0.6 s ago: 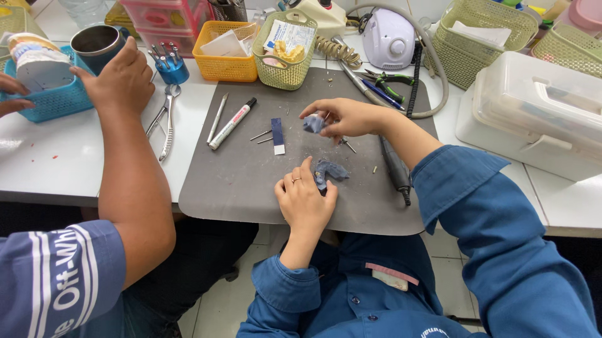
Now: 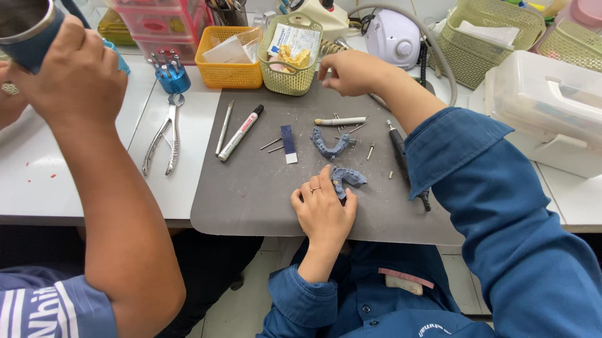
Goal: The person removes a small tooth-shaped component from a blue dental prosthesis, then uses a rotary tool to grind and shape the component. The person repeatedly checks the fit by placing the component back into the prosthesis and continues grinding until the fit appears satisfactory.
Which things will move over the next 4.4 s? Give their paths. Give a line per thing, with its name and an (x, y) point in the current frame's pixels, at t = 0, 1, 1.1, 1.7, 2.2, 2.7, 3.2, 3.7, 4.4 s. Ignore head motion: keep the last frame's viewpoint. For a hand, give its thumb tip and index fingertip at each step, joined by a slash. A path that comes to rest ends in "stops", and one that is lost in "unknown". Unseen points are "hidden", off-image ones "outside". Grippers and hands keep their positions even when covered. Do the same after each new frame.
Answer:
blue dental arch model: (329, 146) (329, 146) (329, 146) (323, 153) (321, 155) (321, 155) (333, 159) (347, 150) (361, 155)
red and blue articulating paper strip: (289, 144) (334, 180) (327, 189) (306, 189) (293, 187) (301, 187) (304, 185) (309, 185) (308, 183)
left hand: (346, 190)/(325, 167) (337, 205)/(299, 171) (328, 204)/(297, 171) (297, 197)/(292, 182) (286, 195)/(282, 178) (286, 193)/(285, 176) (287, 194)/(290, 176) (294, 193)/(298, 177) (294, 193)/(296, 175)
right hand: (316, 91)/(314, 83) (356, 182)/(357, 182) (355, 191)/(353, 194) (333, 148)/(331, 134) (327, 163)/(323, 149) (335, 165)/(328, 148) (341, 167)/(329, 150) (352, 157)/(340, 146) (378, 134)/(356, 153)

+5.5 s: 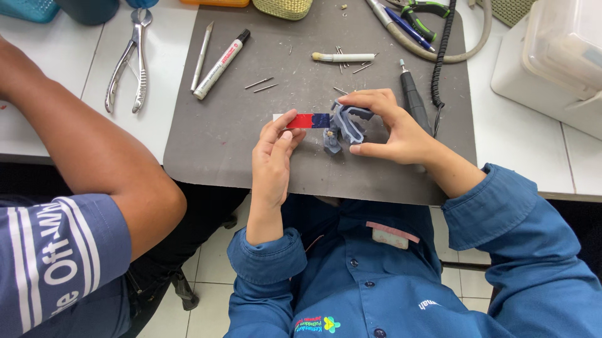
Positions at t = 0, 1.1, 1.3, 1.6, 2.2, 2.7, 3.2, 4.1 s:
blue dental arch model: (350, 122) (349, 125) (348, 127) (351, 125) (365, 132) (364, 151) (366, 169) (361, 170)
blue dental model with tooth crown: (333, 138) (333, 138) (333, 138) (333, 135) (347, 137) (341, 155) (345, 166) (343, 167)
red and blue articulating paper strip: (303, 121) (302, 115) (301, 113) (303, 110) (323, 123) (323, 132) (329, 137) (332, 139)
left hand: (287, 133)/(294, 113) (291, 129)/(297, 108) (291, 130)/(295, 107) (299, 142)/(298, 110) (326, 155)/(314, 119) (342, 164)/(310, 125) (345, 181)/(318, 134) (338, 175)/(318, 135)
right hand: (355, 152)/(343, 103) (348, 156)/(339, 107) (347, 156)/(339, 106) (352, 153)/(344, 100) (369, 161)/(364, 106) (361, 180)/(370, 121) (359, 198)/(375, 146) (351, 200)/(372, 149)

